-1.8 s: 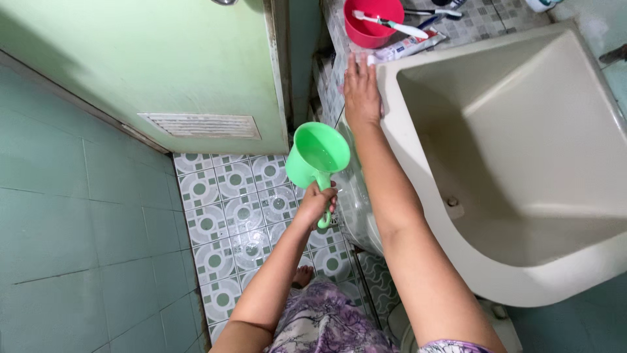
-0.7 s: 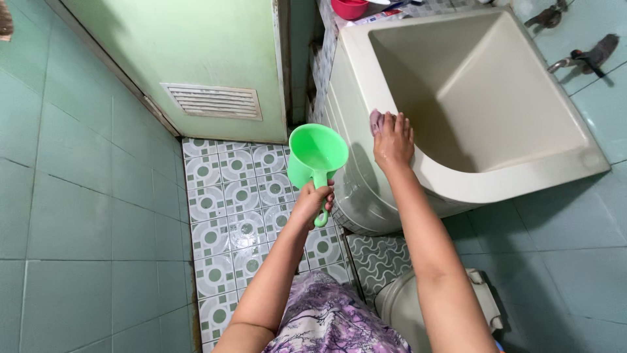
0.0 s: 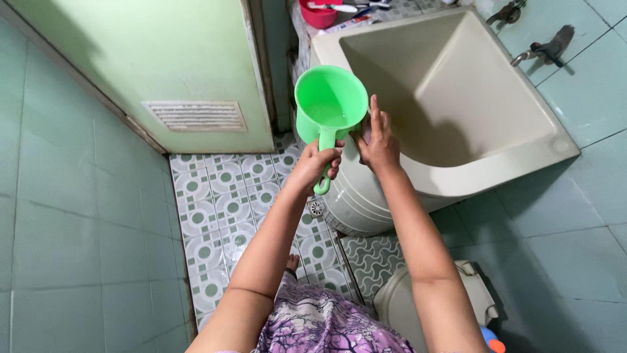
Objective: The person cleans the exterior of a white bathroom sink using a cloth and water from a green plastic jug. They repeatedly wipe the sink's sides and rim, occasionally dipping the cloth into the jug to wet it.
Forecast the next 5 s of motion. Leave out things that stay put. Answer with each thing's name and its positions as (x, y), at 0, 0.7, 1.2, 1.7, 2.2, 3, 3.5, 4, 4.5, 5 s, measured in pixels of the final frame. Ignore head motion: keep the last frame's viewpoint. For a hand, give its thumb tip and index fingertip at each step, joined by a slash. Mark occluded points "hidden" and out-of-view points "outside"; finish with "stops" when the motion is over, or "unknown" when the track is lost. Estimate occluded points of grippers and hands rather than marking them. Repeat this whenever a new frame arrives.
green plastic jug with handle: (328, 106) (381, 49) outside outside outside outside stops
small pink cleaning cloth: (366, 128) (398, 93) (432, 44) hidden hidden (336, 31) (338, 65) (331, 65) (322, 72) (317, 65)
left hand: (337, 150)/(341, 143) (370, 72)/(376, 80) (391, 25)/(387, 21) outside outside (325, 55)/(321, 50) (336, 76)/(333, 74) (341, 79)/(327, 71) (330, 81)/(320, 77) (325, 75)/(314, 69)
right hand: (354, 133)/(375, 96) (391, 73)/(401, 66) (431, 19)/(441, 13) outside outside (331, 47)/(334, 30) (349, 61)/(348, 50) (335, 64)/(340, 52) (324, 65)/(333, 48) (320, 66)/(329, 50)

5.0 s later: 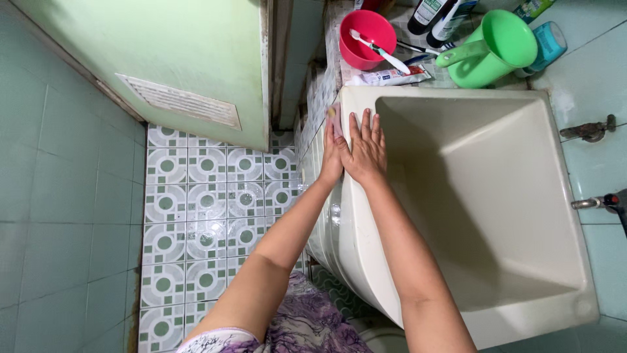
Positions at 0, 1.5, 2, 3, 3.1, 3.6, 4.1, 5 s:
small pink cleaning cloth: (334, 120) (339, 142) (333, 123) (338, 118) (336, 109) (342, 119) (338, 142) (334, 114)
left hand: (340, 138)/(330, 120) (345, 160)/(336, 143) (337, 138)/(329, 124) (342, 141)/(334, 124) (340, 129)/(332, 114) (344, 142)/(335, 122) (343, 161)/(336, 147) (337, 123)/(332, 109)
right hand: (337, 137)/(354, 112) (349, 132)/(358, 112) (360, 131)/(360, 114) (353, 128)/(355, 113) (353, 128)/(356, 112) (350, 132)/(353, 117) stops

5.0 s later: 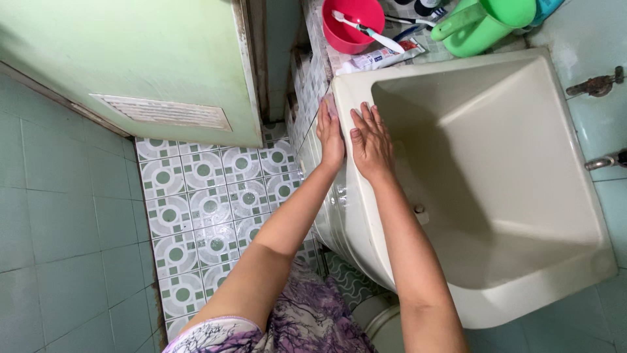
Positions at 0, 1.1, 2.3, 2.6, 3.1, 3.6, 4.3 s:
small pink cleaning cloth: (329, 107) (331, 105) (331, 111) (327, 123) (327, 105) stops
left hand: (334, 117)/(325, 101) (337, 121)/(327, 102) (336, 126)/(327, 107) (333, 134)/(323, 117) (331, 117)/(323, 100) (336, 122)/(328, 103) (332, 122)/(325, 102)

